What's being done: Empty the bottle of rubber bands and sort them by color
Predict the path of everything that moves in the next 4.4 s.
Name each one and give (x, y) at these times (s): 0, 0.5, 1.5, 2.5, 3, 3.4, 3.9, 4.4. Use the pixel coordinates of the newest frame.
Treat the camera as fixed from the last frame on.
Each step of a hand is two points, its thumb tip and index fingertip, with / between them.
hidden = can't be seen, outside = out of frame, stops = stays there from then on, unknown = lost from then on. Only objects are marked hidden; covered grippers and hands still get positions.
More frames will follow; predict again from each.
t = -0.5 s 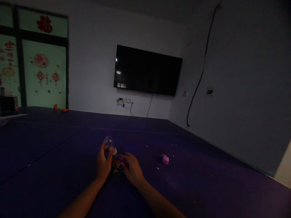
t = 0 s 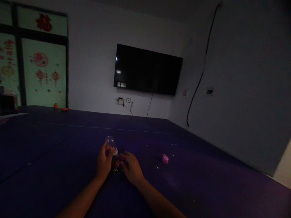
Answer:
clear plastic bottle: (112, 146) (109, 146) (123, 151) (154, 148) stops
left hand: (113, 148)/(107, 141) (110, 148)/(103, 140) (120, 156)/(117, 146) (99, 148)/(102, 146) (97, 142)/(102, 148) (104, 153)/(100, 170) (94, 152)/(99, 162) (92, 151)/(100, 158)
right hand: (123, 163)/(121, 155) (123, 163)/(121, 155) (129, 152)/(131, 143) (155, 145)/(156, 135) (153, 140)/(153, 135) (123, 168)/(121, 183) (119, 165)/(112, 176) (134, 157)/(130, 166)

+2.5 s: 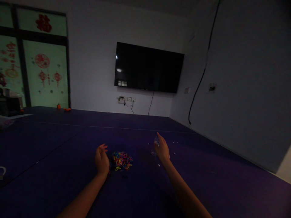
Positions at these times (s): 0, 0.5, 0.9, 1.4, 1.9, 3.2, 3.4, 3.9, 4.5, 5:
pile of multicolored rubber bands: (122, 161) (122, 161) (122, 161) (119, 161) (121, 160) (123, 154) stops
left hand: (102, 147)/(105, 145) (99, 141)/(105, 147) (107, 151)/(104, 168) (97, 151)/(102, 160) (95, 150)/(103, 157) (111, 149)/(115, 165) (106, 148)/(110, 161) (100, 151)/(105, 165) (104, 151)/(108, 164) (112, 168)/(113, 169)
right hand: (156, 143)/(157, 133) (154, 138)/(154, 134) (126, 166)/(123, 180) (121, 163)/(115, 173) (136, 155)/(132, 164) (128, 156)/(123, 164) (136, 150)/(132, 159) (139, 151)/(136, 158) (136, 159)/(135, 161) (118, 183)/(115, 186)

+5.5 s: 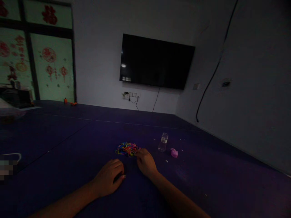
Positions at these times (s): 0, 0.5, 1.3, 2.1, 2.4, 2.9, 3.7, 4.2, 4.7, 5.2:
left hand: (123, 176)/(122, 178) (125, 180)/(127, 180) (126, 178)/(126, 183) (124, 178)/(126, 181) (125, 177)/(127, 181) (125, 177)/(125, 182) (122, 173)/(122, 179) (122, 176)/(127, 177) (123, 179)/(129, 180) (116, 176)/(122, 175)
right hand: (139, 158)/(132, 157) (137, 159)/(131, 158) (136, 162)/(128, 160) (135, 161)/(128, 159) (136, 160)/(129, 158) (136, 160)/(127, 156) (136, 164)/(127, 167) (140, 158)/(136, 160) (137, 161)/(130, 162) (137, 161)/(129, 161)

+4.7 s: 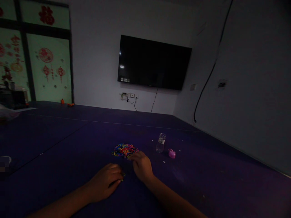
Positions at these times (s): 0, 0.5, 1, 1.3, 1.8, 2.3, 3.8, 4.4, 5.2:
left hand: (119, 181)/(125, 183) (112, 179)/(118, 178) (120, 182)/(129, 179) (121, 179)/(128, 180) (121, 181)/(125, 177) (117, 178)/(124, 176) (116, 172)/(120, 175) unknown
right hand: (135, 163)/(127, 164) (134, 163)/(126, 163) (133, 165)/(125, 160) (134, 164)/(126, 159) (133, 164)/(123, 162) (134, 163)/(126, 160) (131, 167)/(121, 162) (127, 168)/(120, 165) (130, 168)/(119, 168)

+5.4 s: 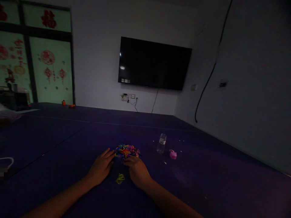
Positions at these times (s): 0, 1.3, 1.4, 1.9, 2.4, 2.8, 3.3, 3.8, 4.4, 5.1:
left hand: (112, 161)/(116, 156) (115, 166)/(120, 158) (115, 166)/(120, 158) (113, 163)/(119, 157) (115, 168)/(121, 170) (117, 183)/(122, 187) (120, 182)/(122, 187) (122, 189)/(128, 180) (126, 185)/(117, 175) (125, 180)/(118, 174)
right hand: (130, 168)/(121, 166) (129, 165)/(123, 162) (129, 164)/(124, 161) (129, 163)/(124, 161) (133, 160)/(128, 153) (131, 161)/(125, 154) (132, 162)/(126, 155) (134, 159)/(129, 153) (128, 176)/(123, 177) (141, 155)/(138, 159)

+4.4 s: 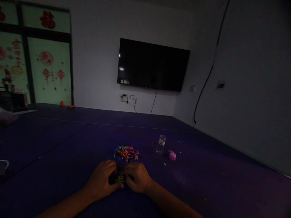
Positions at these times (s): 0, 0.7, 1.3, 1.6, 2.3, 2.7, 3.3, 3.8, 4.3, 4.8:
left hand: (125, 187)/(116, 177) (124, 182)/(117, 176) (122, 187)/(115, 189) (121, 183)/(117, 185) (121, 183)/(118, 185) (122, 182)/(118, 184) (119, 173)/(121, 172) (122, 183)/(125, 174) (114, 182)/(124, 174) (117, 180)/(123, 171)
right hand: (127, 178)/(122, 179) (140, 157)/(138, 160) (139, 157)/(135, 160) (139, 157)/(135, 158) (137, 155)/(132, 154) (137, 155)/(132, 151) (133, 164)/(129, 166) (133, 166)/(132, 169) (126, 180)/(123, 184) (130, 162)/(124, 159)

